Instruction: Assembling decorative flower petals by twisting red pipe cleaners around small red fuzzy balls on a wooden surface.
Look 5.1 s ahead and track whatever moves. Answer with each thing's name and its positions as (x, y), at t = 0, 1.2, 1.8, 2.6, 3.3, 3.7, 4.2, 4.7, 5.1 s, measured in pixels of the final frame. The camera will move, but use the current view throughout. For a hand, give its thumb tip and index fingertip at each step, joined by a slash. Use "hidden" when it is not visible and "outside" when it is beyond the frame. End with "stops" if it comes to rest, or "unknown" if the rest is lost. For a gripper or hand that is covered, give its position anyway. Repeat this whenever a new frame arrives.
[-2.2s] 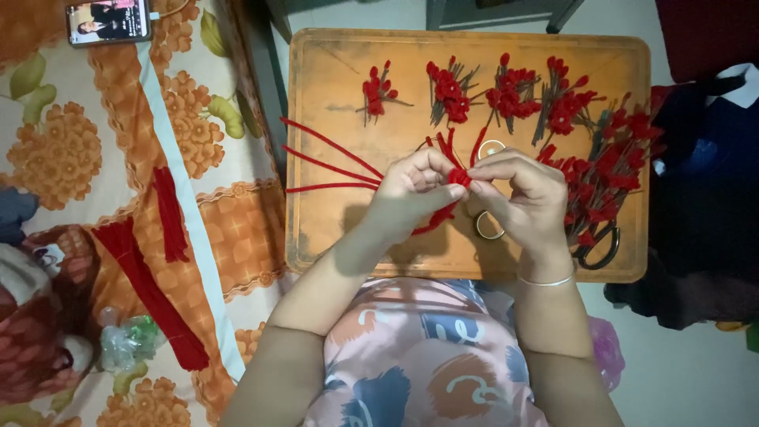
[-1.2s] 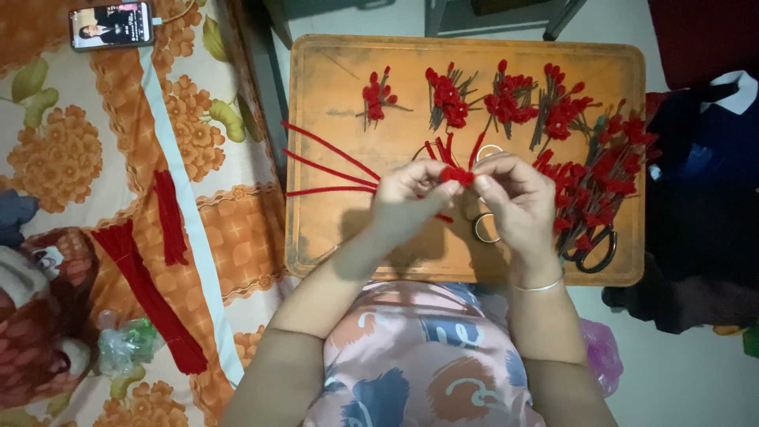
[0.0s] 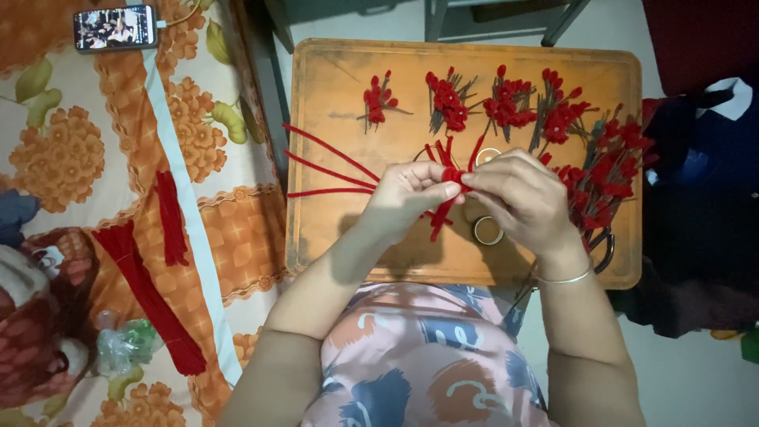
red pipe cleaner flower: (453, 178) (463, 181) (469, 190) (445, 168) (452, 179) (443, 168) (434, 158) (449, 171) (452, 177)
left hand: (459, 187)/(460, 183) (458, 192)/(459, 187) (459, 192)/(463, 190) (446, 171)/(444, 168) (452, 187)/(450, 189) (450, 174)/(446, 175) (438, 163)/(435, 163) (455, 177)/(450, 177) (442, 163)/(444, 174)
right hand: (464, 187)/(463, 182) (468, 187)/(473, 182) (470, 189)/(474, 180) (447, 190)/(446, 185) (460, 179)/(462, 181) (466, 176)/(468, 170) (456, 169)/(464, 157) (468, 168)/(485, 159) (463, 176)/(466, 175)

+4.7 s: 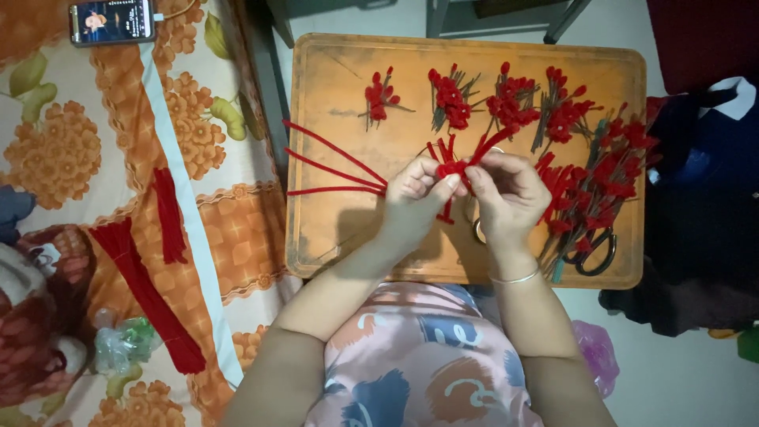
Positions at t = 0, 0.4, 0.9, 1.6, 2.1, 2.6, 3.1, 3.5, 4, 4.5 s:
red pipe cleaner flower: (452, 171) (455, 177) (459, 179) (460, 186) (449, 172) (450, 179) (452, 181) (455, 179) (459, 180) (463, 186)
left hand: (457, 177)/(452, 178) (444, 163)/(446, 174) (467, 191)/(460, 180) (466, 191)/(462, 193) (453, 179)/(449, 179) (460, 192)/(455, 187) (459, 196)/(457, 190) (464, 195)/(459, 188) (459, 188)/(459, 180) (450, 185)/(456, 182)
right hand: (470, 168)/(488, 159) (466, 176)/(469, 176) (476, 181)/(481, 180) (473, 187)/(478, 187) (483, 174)/(478, 163) (466, 189)/(466, 189) (469, 191)/(466, 194) (474, 187)/(466, 191) (468, 181)/(475, 182) (464, 183)/(467, 179)

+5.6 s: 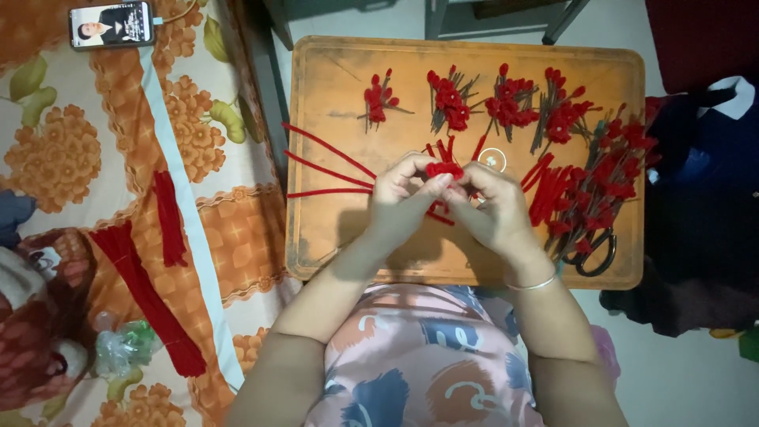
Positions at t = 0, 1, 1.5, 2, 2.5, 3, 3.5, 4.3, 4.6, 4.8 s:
red pipe cleaner flower: (445, 171) (459, 175) (458, 178) (454, 179) (455, 178) (448, 172) (453, 179) (462, 193) (451, 175) (452, 177)
left hand: (450, 174)/(446, 172) (452, 166)/(455, 178) (464, 186)/(457, 181) (463, 187)/(457, 179) (462, 185)/(460, 182) (454, 180)/(452, 181) (463, 194)/(461, 192) (459, 193)/(460, 194) (454, 189)/(448, 182) (457, 183)/(454, 180)
right hand: (443, 189)/(451, 196) (471, 180)/(474, 182) (475, 183)/(482, 184) (467, 186)/(475, 185) (462, 182)/(469, 179) (464, 188)/(470, 175) (473, 188)/(469, 190) (467, 194)/(466, 194) (461, 178)/(474, 181) (464, 183)/(473, 182)

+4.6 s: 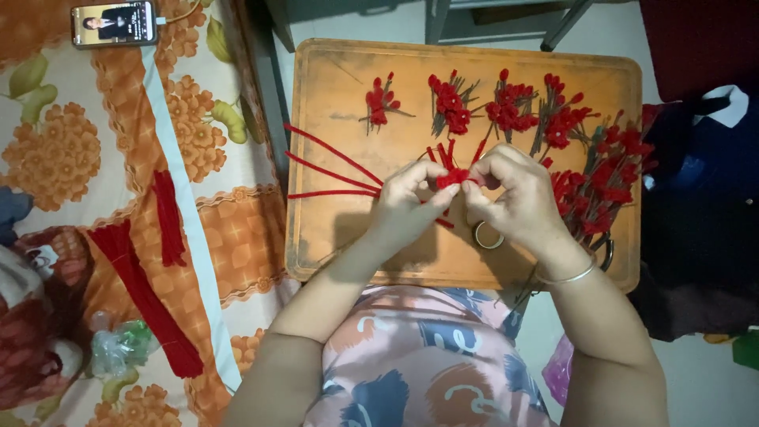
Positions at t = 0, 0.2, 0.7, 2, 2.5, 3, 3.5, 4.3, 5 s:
red pipe cleaner flower: (452, 178) (453, 180) (450, 174) (458, 179) (460, 181) (458, 189) (466, 203) (460, 187) (455, 194)
left hand: (454, 192)/(449, 185) (457, 186)/(454, 183) (459, 186)/(456, 183) (446, 189)/(449, 174) (450, 190)/(451, 175) (455, 193)/(459, 177) (455, 197)/(460, 198) (448, 185)/(452, 182) (443, 192)/(443, 184)

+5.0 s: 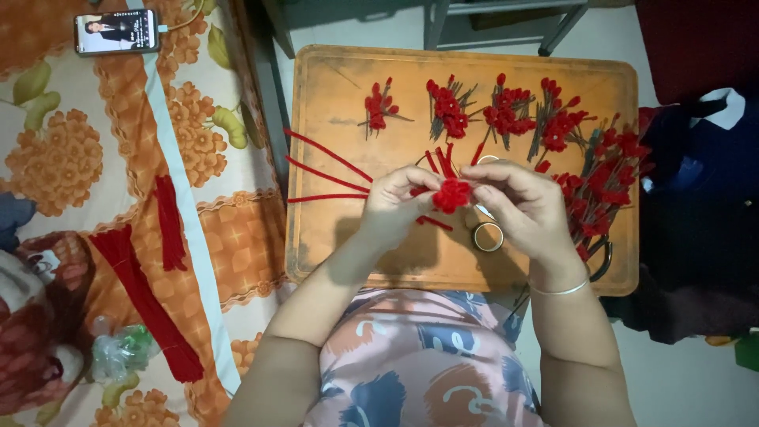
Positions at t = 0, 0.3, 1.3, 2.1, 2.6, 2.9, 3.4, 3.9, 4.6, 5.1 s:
left hand: (441, 194)/(440, 186) (450, 201)/(448, 194) (454, 201)/(450, 203) (460, 197)/(451, 196) (441, 183)/(433, 178) (445, 191)/(446, 179) (441, 192)/(444, 181) (449, 199)/(451, 196) (455, 201)/(450, 203) (447, 199)/(445, 191)
right hand: (472, 185)/(464, 176) (462, 194)/(461, 176) (464, 199)/(474, 189) (466, 200)/(471, 202) (459, 197)/(469, 187) (459, 198)/(464, 194) (448, 205)/(459, 174) (450, 206)/(458, 184) (454, 200)/(460, 194) (451, 193)/(452, 191)

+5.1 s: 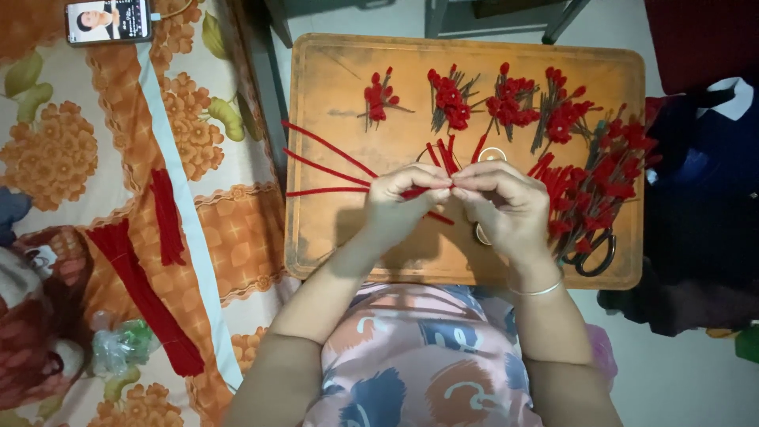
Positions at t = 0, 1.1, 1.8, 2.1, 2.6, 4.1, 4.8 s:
right hand: (452, 188)/(454, 185) (460, 198)/(452, 188) (469, 185)/(468, 173) (470, 187)/(474, 181) (469, 185)/(474, 187) (455, 188)/(458, 183) (454, 194)/(451, 190)

